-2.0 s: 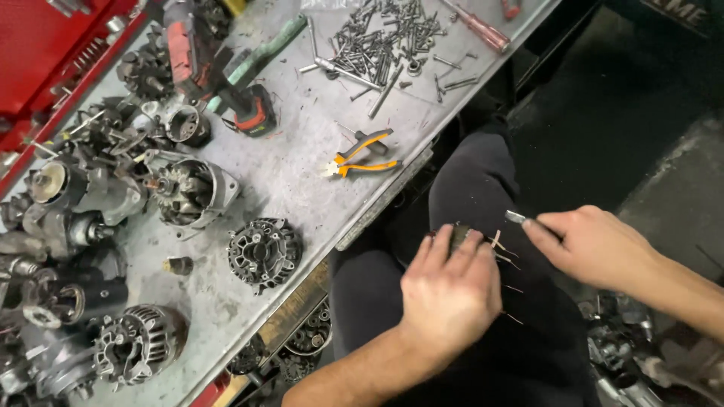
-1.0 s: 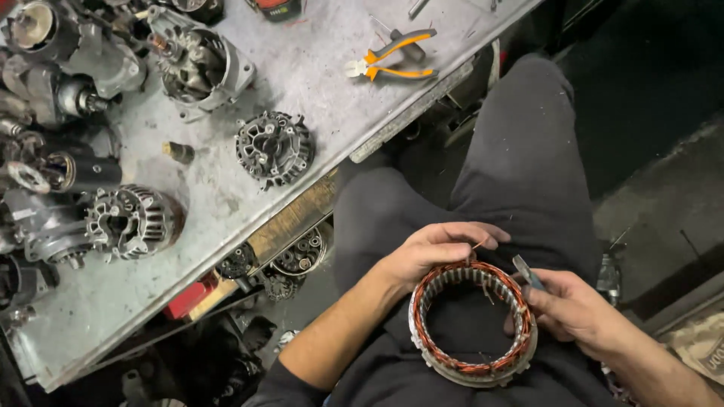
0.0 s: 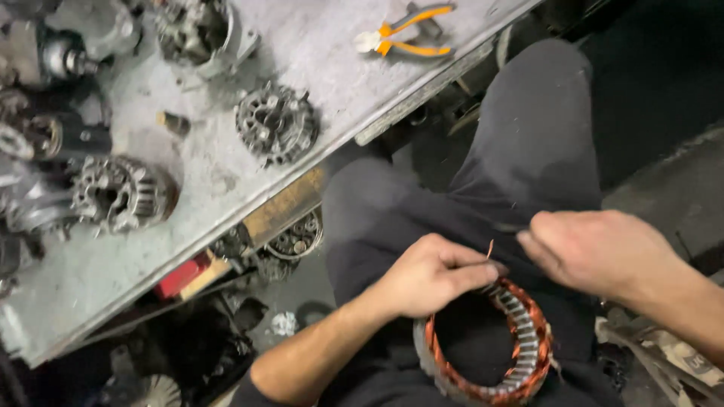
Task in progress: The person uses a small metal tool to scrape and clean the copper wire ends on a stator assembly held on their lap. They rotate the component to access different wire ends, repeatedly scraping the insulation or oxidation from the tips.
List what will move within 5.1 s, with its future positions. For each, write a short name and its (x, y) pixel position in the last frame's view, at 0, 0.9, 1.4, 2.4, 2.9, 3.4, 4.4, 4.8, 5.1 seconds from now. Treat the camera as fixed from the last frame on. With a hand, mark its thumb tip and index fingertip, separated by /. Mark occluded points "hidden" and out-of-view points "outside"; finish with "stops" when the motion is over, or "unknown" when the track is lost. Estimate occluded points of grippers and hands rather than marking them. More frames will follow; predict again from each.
copper-wound stator ring: (483, 341) (485, 325) (491, 332) (492, 346) (508, 345) (504, 347) (478, 334) (487, 345) (490, 347)
small metal scraping knife: (518, 231) (514, 240) (516, 224) (511, 255) (511, 271) (509, 265) (536, 235) (504, 267) (525, 236)
left hand: (493, 278)/(502, 275) (489, 271)/(501, 263) (492, 271)/(496, 271) (487, 282)/(495, 275) (499, 283)/(504, 280) (493, 281)/(496, 280) (465, 264)/(493, 246) (486, 274)/(504, 273) (491, 286)/(509, 284)
right hand: (517, 256)/(549, 252) (509, 257)/(546, 250) (509, 249)/(547, 248) (506, 257)/(545, 258) (515, 259)/(555, 255) (498, 290)/(539, 283) (533, 250)/(543, 247) (511, 271)/(537, 262) (522, 266)/(558, 260)

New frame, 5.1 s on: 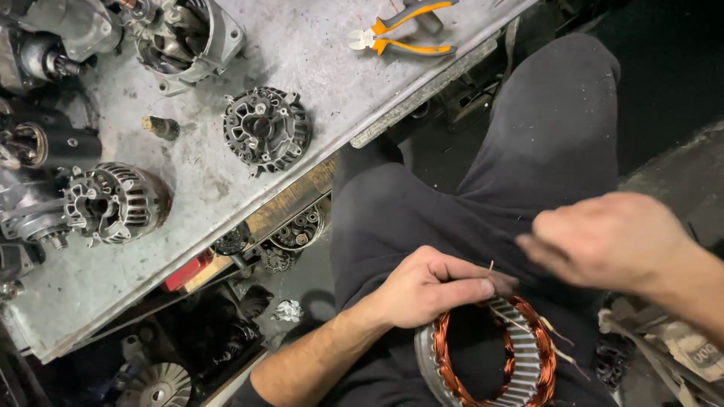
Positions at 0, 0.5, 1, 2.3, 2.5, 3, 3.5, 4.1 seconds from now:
copper-wound stator ring: (486, 354) (484, 359) (497, 362) (501, 364) (502, 368) (493, 366) (487, 362) (485, 379)
small metal scraping knife: (524, 235) (532, 224) (540, 248) (510, 284) (509, 294) (514, 288) (507, 285) (507, 252)
left hand: (487, 291)/(506, 288) (485, 294)/(502, 287) (494, 310)/(503, 305) (494, 298)/(509, 287) (496, 303)/(504, 298) (492, 297)/(510, 290) (487, 303)/(498, 317) (482, 319)/(494, 333)
right hand: (521, 266)/(557, 261) (517, 251)/(557, 242) (538, 250)/(585, 254) (513, 298)/(550, 289) (516, 286)/(562, 277) (520, 304)/(560, 294) (516, 303)/(550, 286) (506, 270)/(545, 259)

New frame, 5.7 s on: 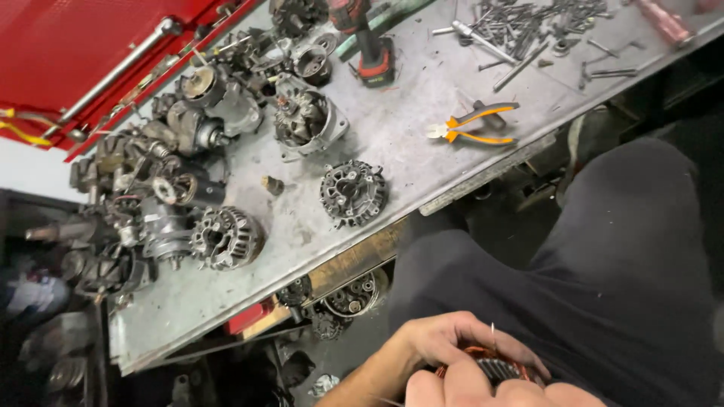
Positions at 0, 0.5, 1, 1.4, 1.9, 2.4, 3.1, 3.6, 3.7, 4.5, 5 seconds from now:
copper-wound stator ring: (493, 371) (490, 379) (487, 388) (491, 406) outside outside outside stops
small metal scraping knife: hidden hidden hidden (535, 327) (533, 351) (520, 358) (537, 343) (545, 338) (525, 356) (519, 327) (529, 359)
left hand: (487, 386)/(516, 359) (494, 374)/(513, 369) (495, 367)/(515, 368) (508, 347)/(526, 349) (504, 371)/(522, 376) (488, 383)/(513, 395) (496, 387)/(517, 397) (501, 393)/(518, 397) (504, 392)/(519, 399) (501, 405)/outside (510, 400)/outside

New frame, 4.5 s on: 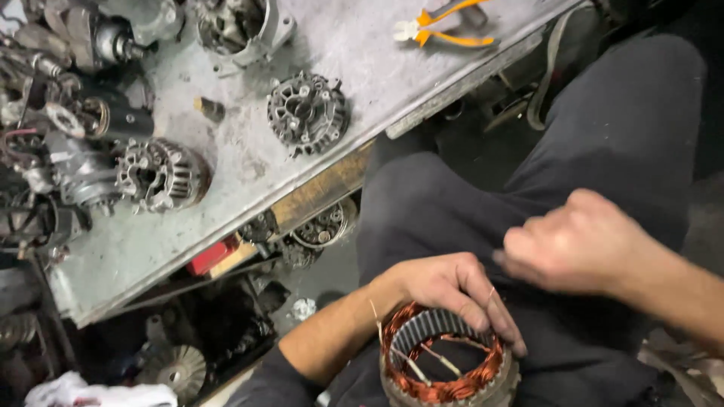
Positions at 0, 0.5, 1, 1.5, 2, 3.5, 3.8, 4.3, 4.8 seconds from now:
copper-wound stator ring: (447, 357) (446, 357) (448, 359) (446, 365) (440, 368) (457, 329) (601, 280) (669, 195) (636, 197)
small metal scraping knife: (499, 256) (507, 286) (504, 284) (506, 286) (498, 287) hidden (637, 371) outside outside
left hand: (476, 331)/(494, 339) (485, 326)/(499, 333) (482, 333)/(498, 338) (482, 333)/(495, 331) (474, 337)/(487, 336) (454, 186)/(478, 202) (563, 212)/(568, 204) (665, 142)/(686, 118) (669, 154)/(647, 140)
right hand: (508, 272)/(541, 264) (515, 293)/(551, 289) (511, 296)/(547, 291) (508, 300)/(551, 296) (500, 308)/(541, 300) (518, 383)/(536, 373) (608, 360)/(658, 342) (592, 219)/(720, 213) (698, 140)/outside

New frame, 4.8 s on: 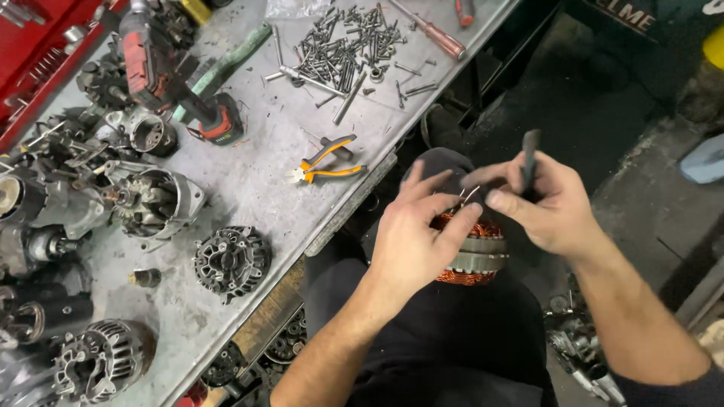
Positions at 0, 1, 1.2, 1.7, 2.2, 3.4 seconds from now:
copper-wound stator ring: (472, 249) (463, 228) (469, 232) (479, 236) (474, 244) (467, 254)
small metal scraping knife: (528, 164) (540, 226) (561, 217) (565, 223) (571, 242) (492, 259)
left hand: (475, 213)/(463, 202) (510, 242)/(494, 254) (520, 245)/(504, 260) (534, 259)/(515, 269) (530, 265)/(515, 267) (466, 252)/(463, 247)
right hand: (497, 191)/(526, 185) (532, 244)/(567, 249) (551, 244)/(590, 261) (557, 249)/(596, 264) (552, 253)/(598, 271) (498, 247)/(526, 260)

